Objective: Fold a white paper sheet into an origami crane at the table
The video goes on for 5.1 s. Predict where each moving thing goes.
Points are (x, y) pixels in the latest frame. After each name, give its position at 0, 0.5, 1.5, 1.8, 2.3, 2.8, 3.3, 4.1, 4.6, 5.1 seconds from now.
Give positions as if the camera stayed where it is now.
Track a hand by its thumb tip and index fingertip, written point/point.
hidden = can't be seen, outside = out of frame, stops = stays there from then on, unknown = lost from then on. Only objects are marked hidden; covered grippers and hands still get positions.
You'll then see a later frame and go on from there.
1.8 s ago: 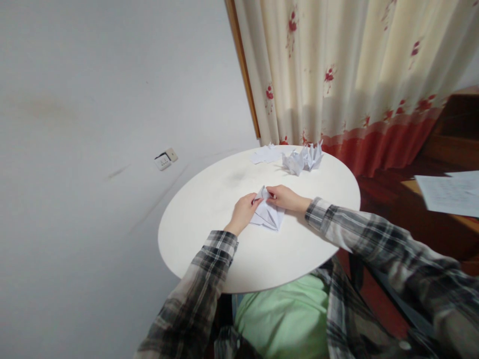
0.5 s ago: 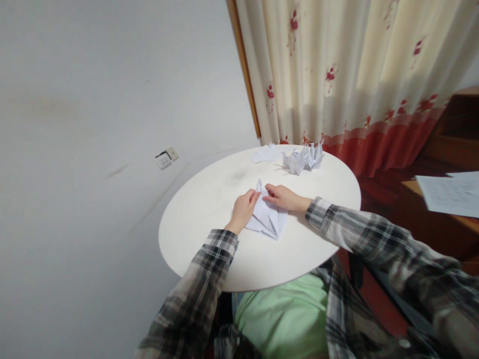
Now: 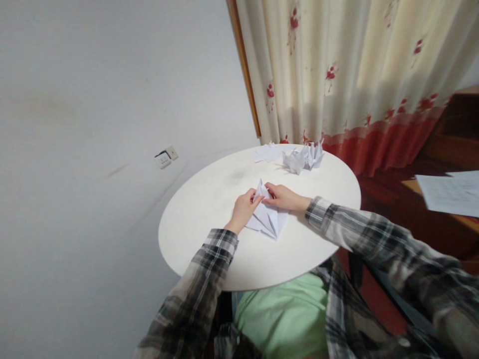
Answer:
right hand: (263, 201)/(265, 195) (264, 200)/(262, 187) (266, 193)/(264, 182) (265, 194)/(267, 191) stops

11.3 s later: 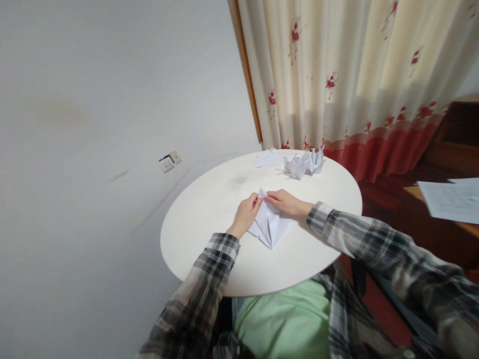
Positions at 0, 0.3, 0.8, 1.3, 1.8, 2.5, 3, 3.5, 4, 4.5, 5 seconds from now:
partly folded white origami paper: (268, 220) (268, 222) (268, 222) (267, 222) (267, 224) (268, 229) (271, 230) (273, 231) (274, 230) (274, 231) (269, 231)
left hand: (263, 199)/(260, 205) (263, 200)/(261, 206) (263, 199)/(261, 206) (263, 200)/(260, 207) (262, 201)/(260, 207) (267, 205)/(266, 207) stops
right hand: (265, 199)/(271, 205) (265, 198)/(270, 206) (264, 200)/(271, 207) (264, 202)/(271, 207) (263, 202)/(270, 208) (266, 199)/(270, 203) (266, 202)/(264, 202) (267, 197)/(267, 202) (266, 196)/(266, 202) (265, 198)/(265, 203) (265, 196)/(261, 200)

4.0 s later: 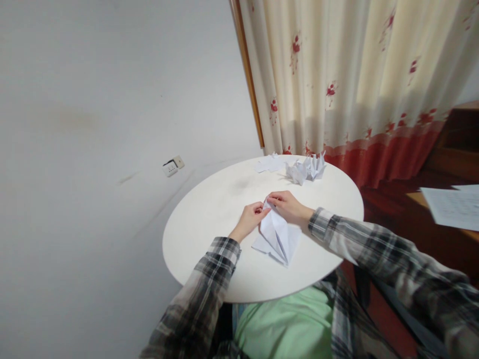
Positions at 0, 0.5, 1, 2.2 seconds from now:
partly folded white origami paper: (276, 234) (276, 236) (270, 236) (267, 239)

